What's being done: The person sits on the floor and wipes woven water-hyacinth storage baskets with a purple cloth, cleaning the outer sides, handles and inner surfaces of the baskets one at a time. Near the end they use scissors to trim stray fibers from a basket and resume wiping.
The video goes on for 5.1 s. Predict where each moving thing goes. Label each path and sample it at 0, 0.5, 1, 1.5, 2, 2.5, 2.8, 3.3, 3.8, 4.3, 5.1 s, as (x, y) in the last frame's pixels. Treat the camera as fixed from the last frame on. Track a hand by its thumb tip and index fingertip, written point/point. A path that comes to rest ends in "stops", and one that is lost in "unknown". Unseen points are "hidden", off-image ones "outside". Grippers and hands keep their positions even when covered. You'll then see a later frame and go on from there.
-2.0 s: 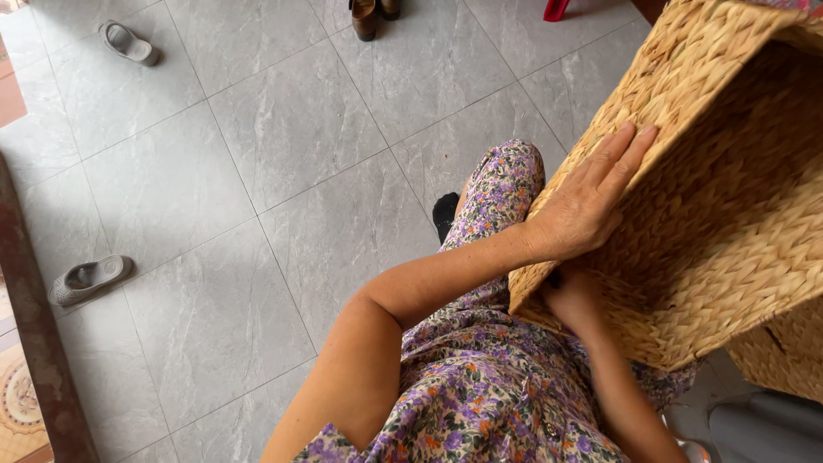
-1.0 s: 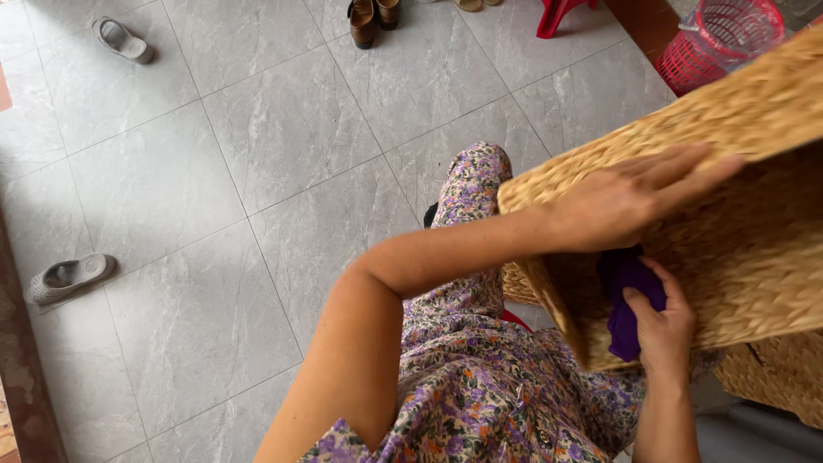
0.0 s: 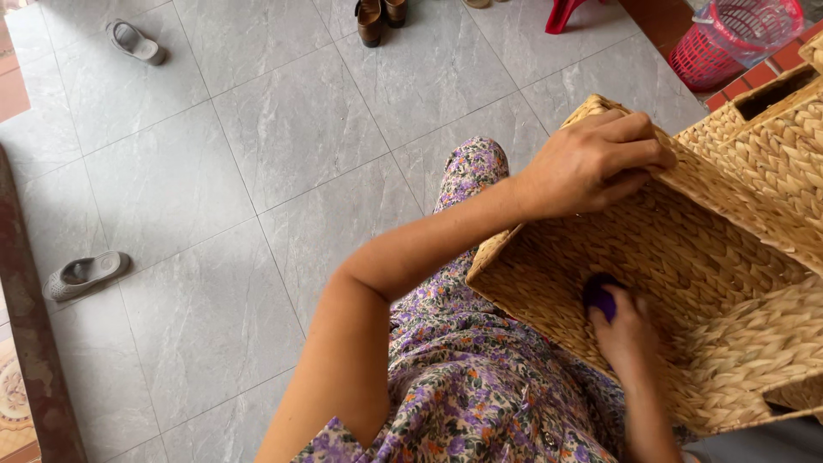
woven water-hyacinth basket: (669, 264) (683, 264) (672, 273) (663, 261) (664, 262) (668, 264) (664, 263) (670, 267) (683, 280) (672, 287) (676, 289)
purple cloth: (601, 297) (609, 299) (515, 269) (636, 320) (587, 294) (522, 273) (622, 316) (512, 273) (627, 327) (635, 328) (611, 180)
left hand: (647, 178)/(662, 161) (600, 173)/(665, 157) (593, 173)/(656, 143) (573, 169)/(619, 112) (571, 175)/(615, 116) (572, 175)/(617, 120) (571, 176)/(614, 121) (573, 178)/(617, 122) (558, 188)/(587, 136) (547, 185)/(590, 127) (553, 186)/(609, 121)
right hand: (592, 308)/(606, 284) (611, 328)/(617, 294) (524, 289)/(525, 257) (631, 337)/(636, 308) (597, 323)/(589, 291) (534, 292)/(530, 261) (629, 338)/(622, 307) (527, 292)/(522, 261) (620, 353)/(622, 323) (633, 354)/(626, 325) (587, 230)/(597, 197)

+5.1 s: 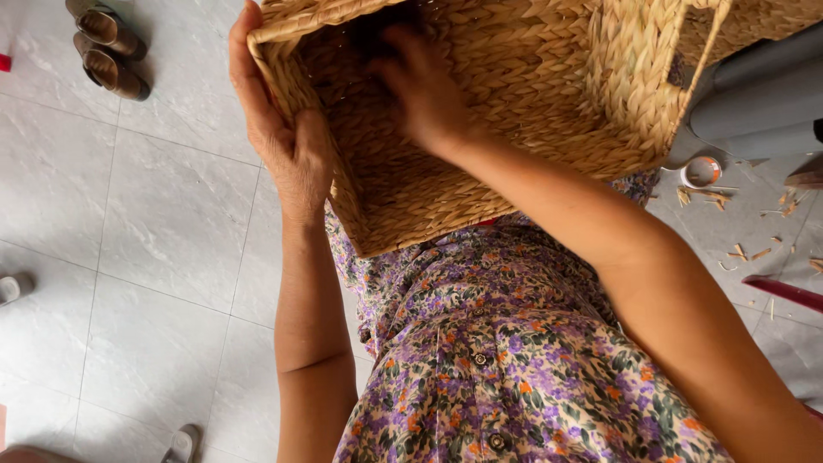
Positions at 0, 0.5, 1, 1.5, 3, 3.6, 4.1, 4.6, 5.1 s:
woven water-hyacinth basket: (482, 103) (479, 102) (485, 98) (481, 103) (487, 60) (500, 66) (502, 56) (493, 75) (483, 95)
purple cloth: (375, 36) (548, 18) (356, 37) (496, 34) (497, 75) (366, 96) (527, 46) (386, 66) (492, 31)
left hand: (304, 122)/(252, 27) (309, 123)/(259, 29) (306, 121)/(250, 25) (310, 124)/(254, 33) (315, 90)/outside (304, 91)/outside (306, 89)/outside (309, 109)/(252, 16) (314, 118)/(262, 34)
right hand: (409, 96)/(380, 66) (549, 32)/outside (399, 80)/(367, 62) (501, 54)/(486, 13) (527, 113)/(505, 106) (399, 142)/(372, 131) (532, 56)/(521, 31) (418, 104)/(394, 96) (471, 62)/(456, 36)

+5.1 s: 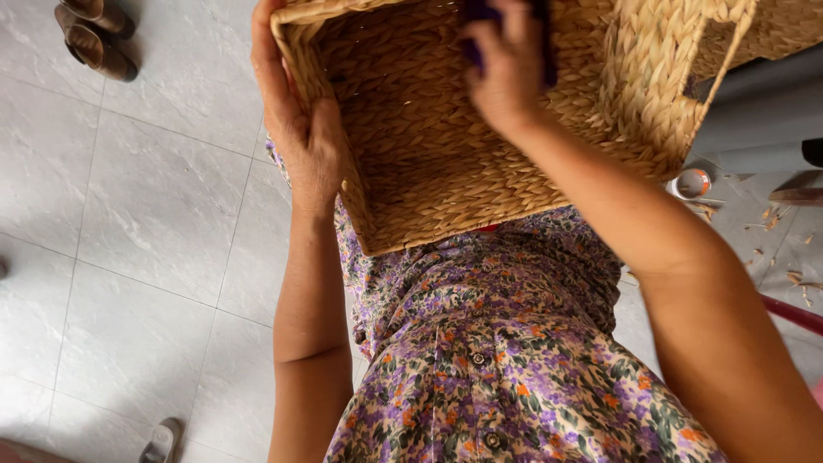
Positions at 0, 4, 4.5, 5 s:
woven water-hyacinth basket: (495, 103) hidden hidden (453, 66)
purple cloth: (502, 36) (493, 176) (414, 191) (551, 201)
right hand: (478, 66)/(466, 39) (494, 181)/(483, 152) (431, 206)/(416, 187) (563, 192)/(552, 173)

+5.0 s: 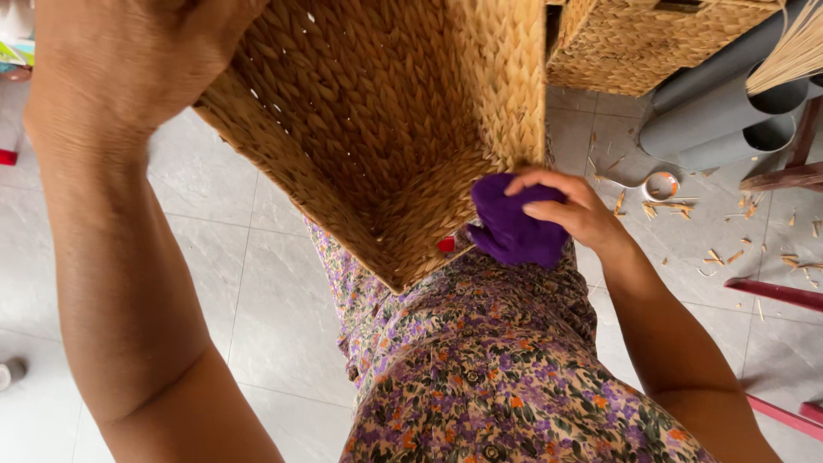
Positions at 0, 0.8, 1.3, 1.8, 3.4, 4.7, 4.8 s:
woven water-hyacinth basket: (386, 116) (279, 78) outside hidden hidden hidden hidden
purple cloth: (517, 221) (549, 187) (507, 138) (487, 122) (506, 113) (451, 131) (451, 135)
left hand: (248, 30)/(230, 19) (101, 77)/(91, 66) outside outside unknown
right hand: (526, 211)/(513, 195) (577, 158)/(568, 147) (522, 112)/(519, 102) (496, 89)/(491, 83) (528, 90)/(528, 84) (441, 104)/(450, 99) (443, 106)/(453, 97)

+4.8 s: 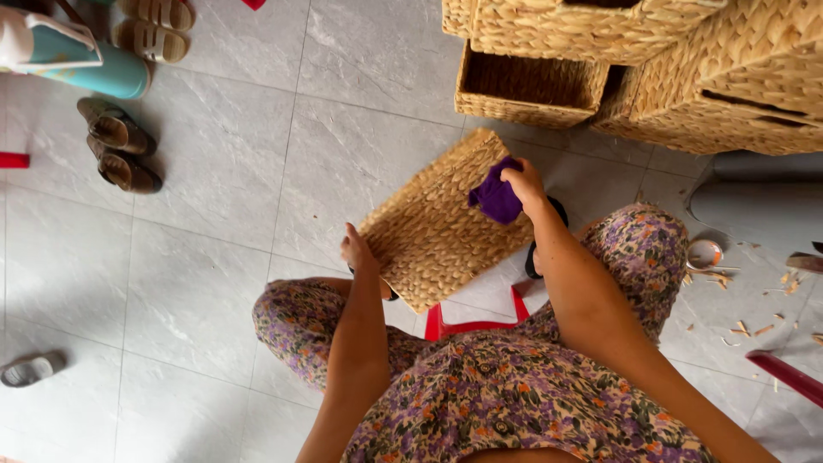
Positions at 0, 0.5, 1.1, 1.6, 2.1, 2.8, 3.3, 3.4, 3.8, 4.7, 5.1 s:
purple cloth: (498, 192) (586, 267) (650, 373) (621, 330) (378, 330) (631, 291) (369, 326) (458, 307) (647, 294) (677, 279) (387, 332)
flat woven basket lid: (444, 221) (454, 210) (501, 310) (485, 303) (504, 323) (490, 322) (515, 306) (512, 318) (493, 298) (490, 315) (513, 311)
left hand: (343, 214)/(352, 226) (291, 277)/(282, 244) (282, 307)/(294, 279) (290, 292)/(271, 255) (279, 311)/(298, 271) (292, 305)/(309, 256) (289, 296)/(306, 248) (299, 302)/(310, 253) (300, 282)/(318, 251) (300, 294)/(321, 268) (291, 291)/(313, 263)
right hand: (494, 166)/(503, 149) (626, 264)/(619, 193) (683, 369)/(664, 310) (619, 341)/(658, 290) (379, 373)/(367, 373) (615, 292)/(624, 281) (389, 353)/(357, 364) (484, 316)/(455, 321) (634, 305)/(638, 291) (691, 304)/(691, 280) (395, 375)/(384, 369)

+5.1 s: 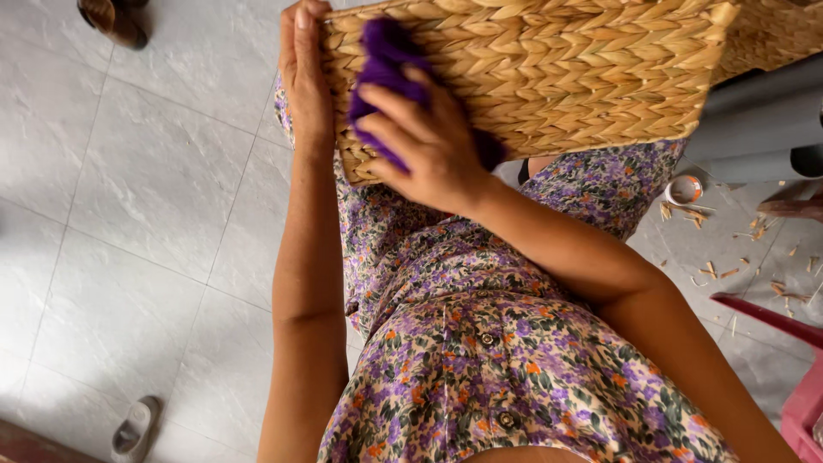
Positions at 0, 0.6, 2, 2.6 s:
purple cloth: (390, 84) (650, 72) (488, 58) (682, 79)
flat woven basket lid: (521, 77) (483, 85) (508, 83) (499, 88)
left hand: (297, 16)/(322, 9) (287, 25)/(315, 22) (292, 31)/(321, 23) (299, 33)/(323, 20)
right hand: (386, 155)/(380, 123) (645, 74)/(668, 44) (456, 107)/(451, 91) (674, 87)/(674, 46)

